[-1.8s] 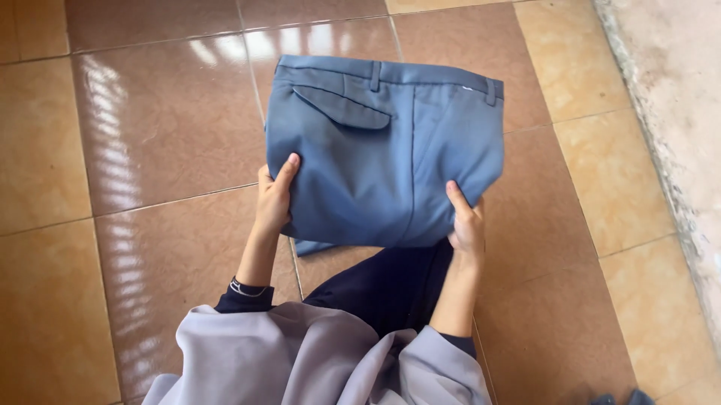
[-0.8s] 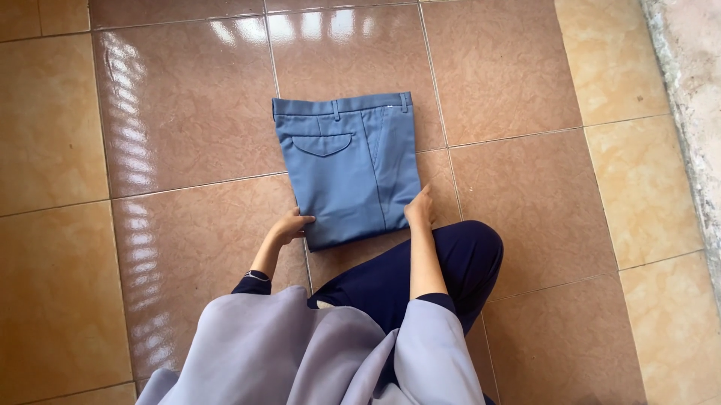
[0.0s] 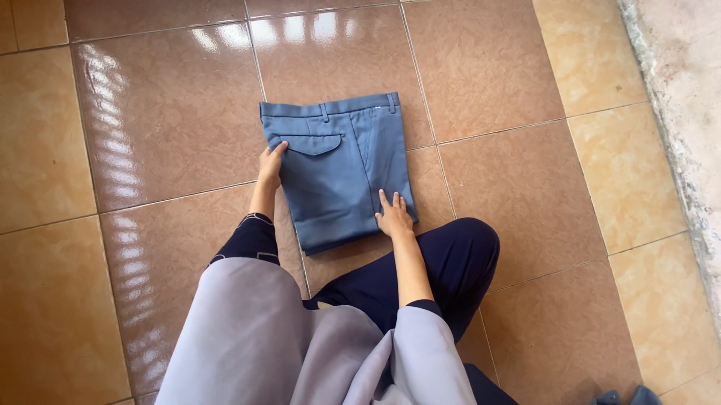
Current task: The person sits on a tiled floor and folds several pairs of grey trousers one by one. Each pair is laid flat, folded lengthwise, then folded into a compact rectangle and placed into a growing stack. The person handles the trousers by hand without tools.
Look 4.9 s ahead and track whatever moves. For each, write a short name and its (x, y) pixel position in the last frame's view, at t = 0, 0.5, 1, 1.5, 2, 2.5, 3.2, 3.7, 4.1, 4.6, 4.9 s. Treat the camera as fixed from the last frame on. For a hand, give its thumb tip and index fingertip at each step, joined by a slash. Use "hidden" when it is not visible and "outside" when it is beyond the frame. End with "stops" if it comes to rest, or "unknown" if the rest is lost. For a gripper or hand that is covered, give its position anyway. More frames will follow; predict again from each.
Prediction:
left hand: (290, 138)/(283, 137) (294, 158)/(282, 160) (309, 213)/(300, 211) (303, 212)/(290, 207) (322, 195)/(297, 170) (357, 202)/(341, 179) (491, 212)/(491, 178) (600, 308)/(617, 277) outside outside outside
right hand: (377, 214)/(381, 191) (375, 214)/(379, 191) (375, 215)/(378, 192) (370, 210)/(367, 183) (366, 203)/(373, 175) (369, 208)/(376, 186) (504, 224)/(539, 209) (591, 330)/(641, 334) outside outside outside

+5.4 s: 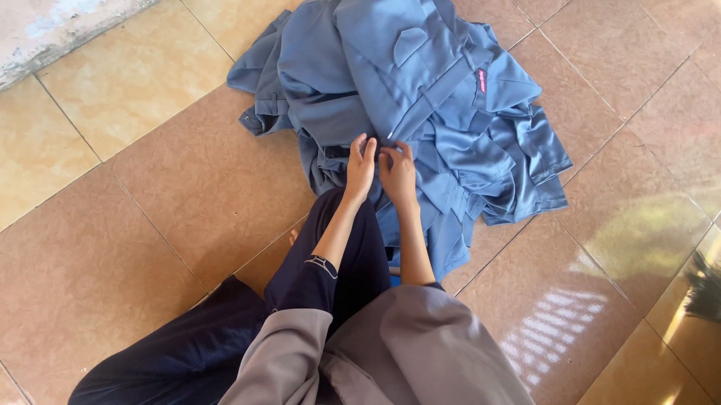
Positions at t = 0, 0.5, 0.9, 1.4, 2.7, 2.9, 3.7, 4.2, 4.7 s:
blue-grey trousers with pink label: (400, 73) (390, 100) (378, 103) (385, 121) (208, 156) (155, 188) (173, 228) stops
left hand: (374, 138)/(365, 134) (338, 154)/(336, 145) (314, 148)/(298, 135) (338, 153)/(322, 141) (129, 233)/(81, 232) (89, 275)/(44, 282) (167, 286)/(129, 286) (194, 287)/(161, 277) (106, 308)/(113, 300)
right hand: (382, 156)/(382, 151) (373, 176)/(383, 159) (380, 153)/(399, 143) (329, 203)/(325, 174) (245, 186)/(255, 149) (197, 213)/(207, 170) (214, 270)/(230, 234) (208, 211)/(209, 204) (232, 225)/(233, 214)

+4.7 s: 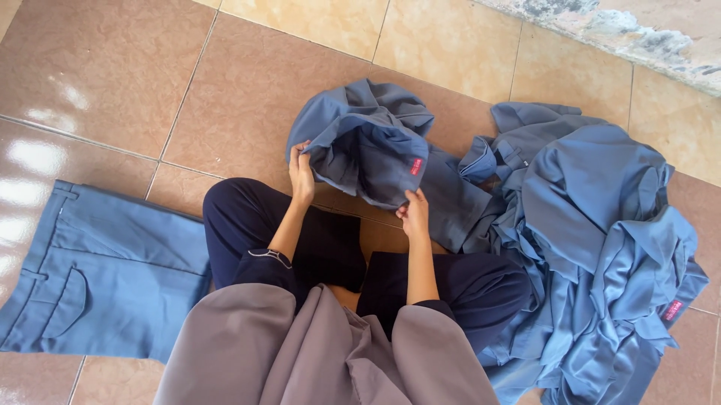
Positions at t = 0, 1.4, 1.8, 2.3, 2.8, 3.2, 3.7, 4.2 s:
blue-grey trousers with pink label: (372, 146) (378, 145) (403, 150) (409, 150) (398, 142) (380, 131) (372, 137) (360, 141)
left hand: (307, 152)/(310, 150) (313, 144)/(307, 132) (317, 116)/(316, 105) (388, 133)/(388, 121) (380, 119)/(357, 111) (320, 116)/(322, 101) (302, 109)/(303, 97) (271, 92)/(272, 78)
right hand: (405, 190)/(410, 184) (407, 181)/(428, 175) (487, 173)/(513, 163) (423, 131)/(465, 112) (377, 169)/(392, 142) (395, 175)/(409, 173) (403, 172)/(414, 166) (417, 189)/(420, 191)

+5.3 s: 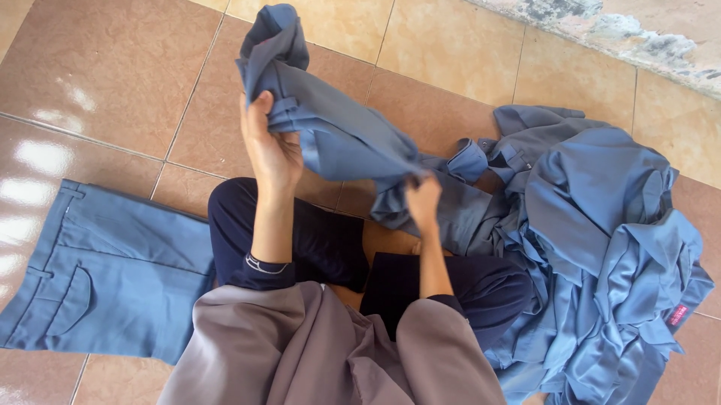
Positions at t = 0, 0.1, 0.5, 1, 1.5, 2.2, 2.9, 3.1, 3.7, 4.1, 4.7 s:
blue-grey trousers with pink label: (360, 141) (373, 141) (381, 125) (377, 146) (379, 155) (336, 116) (308, 98) (303, 92) (313, 105) (340, 125) (333, 91)
left hand: (265, 104)/(259, 88) (249, 96)/(241, 80) (239, 97)/(229, 95) (372, 199)/(370, 183) (358, 195)/(357, 192) (351, 97)/(352, 106) (272, 51)/(271, 47) (260, 49)/(249, 59) (256, 52)/(261, 41) (283, 91)/(264, 94) (238, 108)/(209, 101)
right hand: (408, 176)/(411, 177) (461, 157)/(458, 160) (450, 185)/(455, 180) (416, 188)/(420, 189) (434, 196)/(436, 198) (399, 187)/(407, 183) (435, 203)/(442, 201) (448, 198)/(455, 199) (484, 185)/(483, 178) (499, 171)/(496, 164) (432, 178)/(435, 176)

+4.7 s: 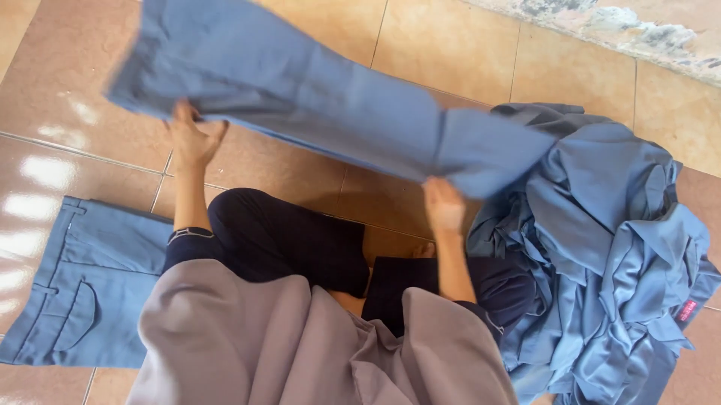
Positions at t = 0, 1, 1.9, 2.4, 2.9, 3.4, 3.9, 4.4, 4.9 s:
blue-grey trousers with pink label: (321, 99) (293, 121) (267, 127) (264, 128) (268, 129) (269, 130) (268, 131) (271, 132) (276, 132)
left hand: (227, 120)/(197, 115) (265, 157)/(256, 149) (321, 191)/(317, 166) (321, 186)/(312, 160) (323, 183)/(310, 157) (338, 210)/(349, 187) (342, 219)/(338, 194) (343, 211)/(357, 182) (336, 193)/(339, 180)
right hand: (426, 182)/(428, 180) (411, 205)/(418, 187) (321, 195)/(308, 182) (399, 192)/(403, 176) (389, 202)/(397, 205) (367, 178)/(365, 180) (355, 186)/(355, 176) (438, 198)/(444, 191) (435, 213)/(437, 216)

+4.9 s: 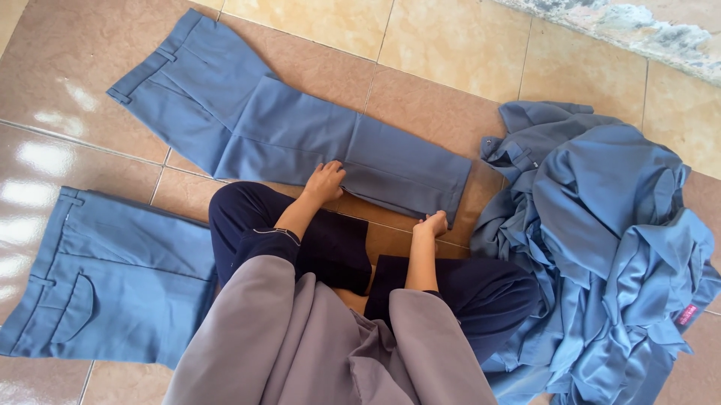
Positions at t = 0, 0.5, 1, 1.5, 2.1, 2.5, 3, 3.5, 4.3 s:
blue-grey trousers with pink label: (279, 126) (277, 124) (280, 125) (290, 131) (310, 129) (326, 140) (312, 133) (308, 134) (299, 131)
left hand: (339, 189)/(342, 176) (332, 186)/(337, 174) (336, 192)/(339, 176) (331, 194)/(339, 160) (351, 193)/(357, 176) (384, 206)/(387, 187) (407, 166)/(399, 176) (357, 161)/(354, 152) (315, 161)/(306, 139)
right hand: (439, 212)/(440, 215) (443, 207)/(452, 216) (452, 205)/(469, 199) (488, 179)/(499, 171) (491, 179)/(503, 164) (479, 177)/(487, 164) (394, 184)/(404, 165) (399, 191)/(415, 178) (409, 192)/(418, 181)

